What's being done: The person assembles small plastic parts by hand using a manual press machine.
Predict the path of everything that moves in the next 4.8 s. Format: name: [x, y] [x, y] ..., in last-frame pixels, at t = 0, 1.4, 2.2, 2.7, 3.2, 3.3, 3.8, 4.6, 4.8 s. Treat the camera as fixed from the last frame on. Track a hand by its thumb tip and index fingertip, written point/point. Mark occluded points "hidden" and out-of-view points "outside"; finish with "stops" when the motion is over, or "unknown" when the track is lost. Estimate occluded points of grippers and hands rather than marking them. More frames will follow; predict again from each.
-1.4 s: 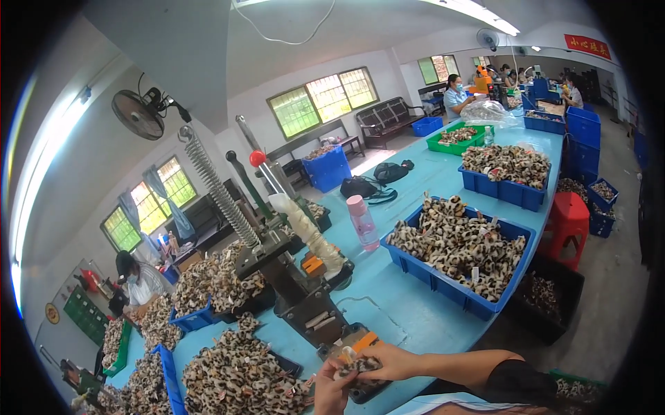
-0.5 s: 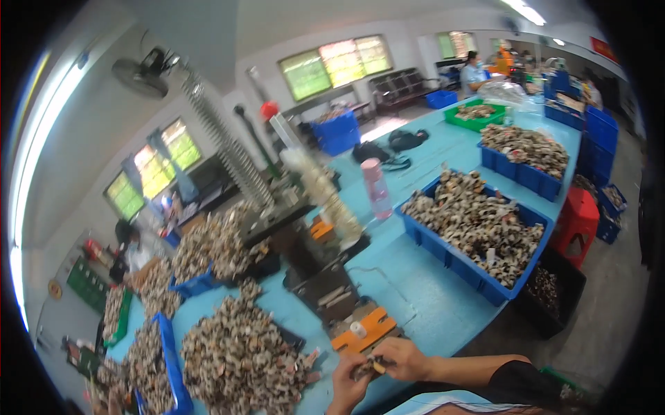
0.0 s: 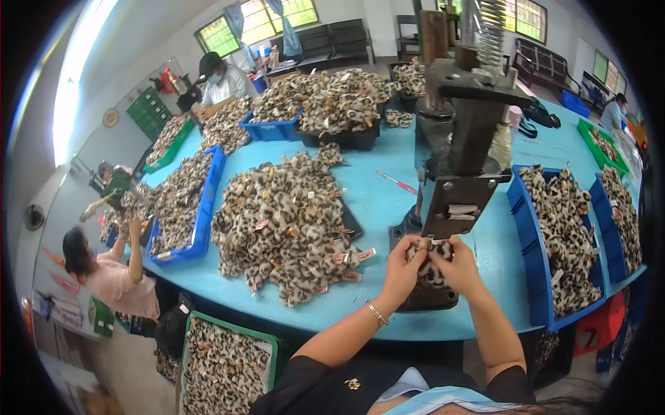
leopard-print plush toy: [432, 261] [428, 267] [433, 262] [429, 262] [423, 268] [422, 269] [416, 315] [408, 285] [415, 283]
tape-wrapped press lever with red knob: [505, 116] [505, 116] [515, 74] [496, 70] [499, 91] stops
left hand: [424, 255]/[425, 246] [432, 263]/[427, 251] [433, 261]/[429, 247] [436, 261]/[427, 239] [411, 242]/[414, 254] [415, 249]/[416, 261] [397, 297]/[400, 297] [397, 259]/[394, 262] [404, 266]/[402, 262]
right hand: [432, 257]/[438, 248] [432, 252]/[429, 245] [526, 27]/[508, 26] [507, 37]/[492, 41] [430, 250]/[430, 249] [433, 261]/[436, 256] [418, 317]/[424, 304] [411, 294]/[419, 279] [417, 280]/[424, 268]

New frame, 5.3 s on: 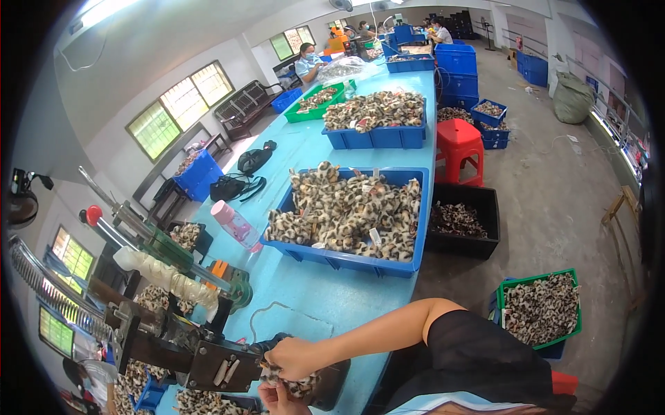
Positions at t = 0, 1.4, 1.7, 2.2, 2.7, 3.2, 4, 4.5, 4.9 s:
leopard-print plush toy: [292, 382] [311, 359] [307, 365] [305, 366] [302, 358] [304, 354] [298, 384] outside hidden
tape-wrapped press lever with red knob: [151, 267] [151, 267] [151, 267] [151, 267] [152, 243] [181, 272] [148, 271] stops
left hand: [278, 385]/[272, 387] [297, 365]/[291, 362] [305, 367]/[290, 363] [304, 370]/[288, 363] [304, 366]/[287, 357] [300, 367]/[282, 361] [310, 389]/[272, 385] outside outside
right hand: [281, 374]/[278, 365] [297, 352]/[292, 346] [287, 358]/[279, 352] [288, 361]/[274, 356] [126, 233]/[137, 232] [167, 235]/[155, 221] [299, 381]/[292, 366] [335, 353]/[327, 349] [357, 327]/[349, 321]

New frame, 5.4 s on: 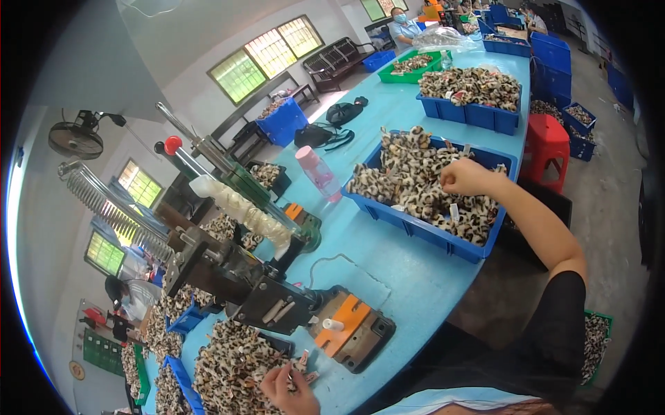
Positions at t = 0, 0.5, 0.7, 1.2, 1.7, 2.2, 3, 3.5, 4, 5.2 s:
leopard-print plush toy: [441, 193] [415, 200] [398, 323] [367, 353] [348, 332] [358, 330] stops
left hand: [295, 374]/[286, 367] [359, 360]/[351, 348] [389, 340]/[354, 311] [362, 354]/[353, 340] [333, 334]/[336, 325] [332, 331]/[336, 328] [352, 322]/[339, 320] [354, 322]/[341, 320] [357, 326]/[344, 316] [357, 328]/[338, 315]
right hand: [453, 187]/[443, 180] [439, 210]/[434, 207] [417, 306]/[412, 308] [365, 338]/[358, 340] [346, 321]/[342, 314] [354, 311]/[350, 311] [315, 226]/[314, 207] [349, 253]/[346, 250] [352, 317]/[347, 309] [362, 316]/[355, 305]

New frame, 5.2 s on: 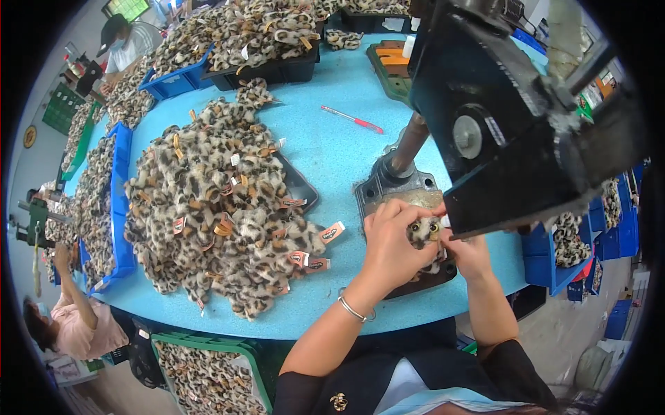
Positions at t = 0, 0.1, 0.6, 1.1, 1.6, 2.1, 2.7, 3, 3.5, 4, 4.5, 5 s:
leopard-print plush toy: [427, 244] [422, 245] [415, 249] [428, 267] [433, 279] [419, 265] [422, 250] [428, 249] [422, 239] [422, 237] [423, 234] [413, 248]
tape-wrapped press lever with red knob: [565, 26] [565, 26] [565, 26] [565, 26] [565, 26] [565, 26] [565, 26] [565, 26] [565, 26] [624, 250] [580, 35] [580, 35]
left hand: [435, 248]/[427, 214] [429, 248]/[412, 201] [403, 230]/[395, 231] [426, 258]/[413, 248] [430, 264]/[428, 251] [419, 271]/[413, 255] [402, 219]/[407, 224] [422, 232]/[413, 228] [421, 233]/[410, 220] [419, 230]/[411, 210] [397, 227]/[385, 200] [396, 251]/[397, 232]
right hand: [443, 236]/[442, 216] [434, 239]/[435, 217] [424, 240]/[435, 223] [443, 261]/[441, 240] [446, 258]/[437, 252] [428, 274]/[436, 257] [430, 220]/[424, 221] [432, 215]/[427, 196] [564, 187]/[582, 170] unknown

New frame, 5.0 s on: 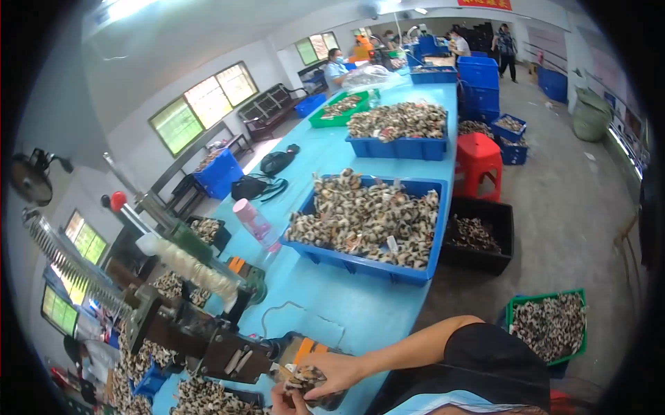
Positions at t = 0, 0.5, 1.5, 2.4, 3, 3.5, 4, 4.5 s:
leopard-print plush toy: [303, 380] [322, 397] [308, 367] [318, 363] [315, 362] [313, 357] [315, 351] [312, 358]
tape-wrapped press lever with red knob: [175, 256] [175, 256] [175, 256] [175, 256] [175, 256] [175, 256] [263, 308] [211, 237]
left hand: [299, 388]/[291, 380] [307, 398]/[301, 385] [302, 376]/[296, 375] [299, 368]/[297, 360] [310, 368]/[301, 361] [310, 368]/[295, 356] [308, 367]/[294, 356] [316, 378]/[289, 367]
right hand: [306, 384]/[298, 369] [327, 402]/[315, 393] [316, 368]/[308, 358] [310, 355]/[306, 355] [291, 362]/[291, 357] [250, 280]/[246, 251] [296, 299]/[275, 304] [269, 242]/[258, 245]

